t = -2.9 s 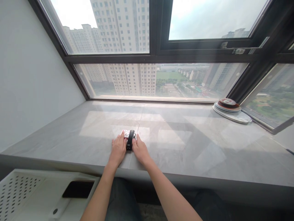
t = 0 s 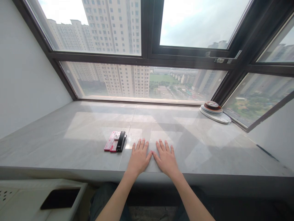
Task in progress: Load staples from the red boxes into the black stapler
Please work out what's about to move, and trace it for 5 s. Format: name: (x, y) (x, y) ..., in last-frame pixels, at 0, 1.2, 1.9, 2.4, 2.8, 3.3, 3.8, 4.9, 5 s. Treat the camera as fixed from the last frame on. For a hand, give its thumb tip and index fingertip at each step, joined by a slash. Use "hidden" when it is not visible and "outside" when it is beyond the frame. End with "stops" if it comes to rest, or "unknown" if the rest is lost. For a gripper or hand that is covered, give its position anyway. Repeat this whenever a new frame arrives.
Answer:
black stapler: (121, 142) (121, 142) (122, 140) (151, 141) (154, 139) (158, 139) stops
red staple box: (114, 146) (114, 146) (114, 146) (114, 146) (114, 146) (115, 144) (153, 153) stops
left hand: (151, 152)/(150, 142) (151, 153)/(150, 143) (144, 168)/(150, 154) (148, 155)/(150, 151) (153, 155)/(152, 144) (129, 149)/(124, 141) (150, 160)/(154, 156) (151, 158)/(153, 147) (151, 158)/(152, 146)
right hand: (155, 153)/(157, 142) (155, 152)/(157, 142) (118, 140)/(129, 128) (152, 142)/(148, 136) (156, 133)/(155, 131) (180, 146)/(176, 143) (162, 153)/(160, 153) (157, 153)/(157, 154) (161, 152)/(160, 153)

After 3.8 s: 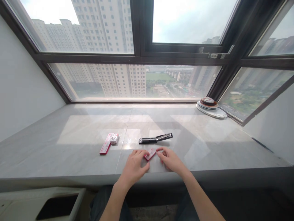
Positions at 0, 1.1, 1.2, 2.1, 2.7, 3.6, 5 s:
black stapler: (155, 139) (155, 139) (155, 139) (155, 141) (157, 146) (151, 147) (161, 150)
red staple box: (150, 154) (149, 154) (150, 155) (154, 159) stops
left hand: (147, 162)/(151, 157) (148, 159)/(149, 148) (148, 159)/(149, 147) (146, 148)/(145, 143) (148, 152)/(147, 147) (148, 153)/(148, 148) (135, 146)/(132, 141)
right hand: (159, 153)/(157, 153) (154, 154)/(154, 155) (158, 152)/(158, 153) (152, 150)/(151, 149) (151, 149)/(151, 144) (153, 148)/(155, 145) (165, 147)/(165, 143)

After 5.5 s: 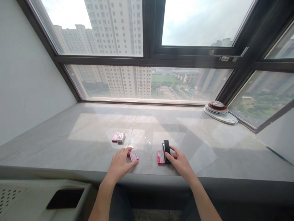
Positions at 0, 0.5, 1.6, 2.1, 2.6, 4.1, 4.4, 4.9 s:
black stapler: (167, 151) (168, 151) (168, 151) (168, 152) (167, 151) (206, 143) stops
red staple box: (161, 158) (161, 158) (161, 158) (161, 158) (162, 162) (201, 150) stops
red staple box: (133, 156) (162, 156) (162, 159) (162, 159) (161, 159) (201, 148) stops
red staple box: (115, 138) (115, 138) (161, 154) (162, 154) (161, 153) (202, 146) stops
small white patterned box: (121, 138) (121, 138) (121, 138) (121, 138) (142, 139) (196, 138) stops
left hand: (137, 159)/(134, 149) (168, 168)/(167, 150) (164, 162)/(164, 148) (152, 141)/(150, 135) (143, 137)/(141, 139) (187, 145)/(179, 139) (154, 151)/(152, 143) (151, 155)/(151, 143)
right hand: (167, 153)/(169, 147) (168, 154)/(166, 150) (168, 154)/(168, 150) (169, 153)/(171, 147) (162, 164)/(163, 151) (210, 157)/(217, 147) (172, 159)/(171, 151) (164, 155)/(164, 144)

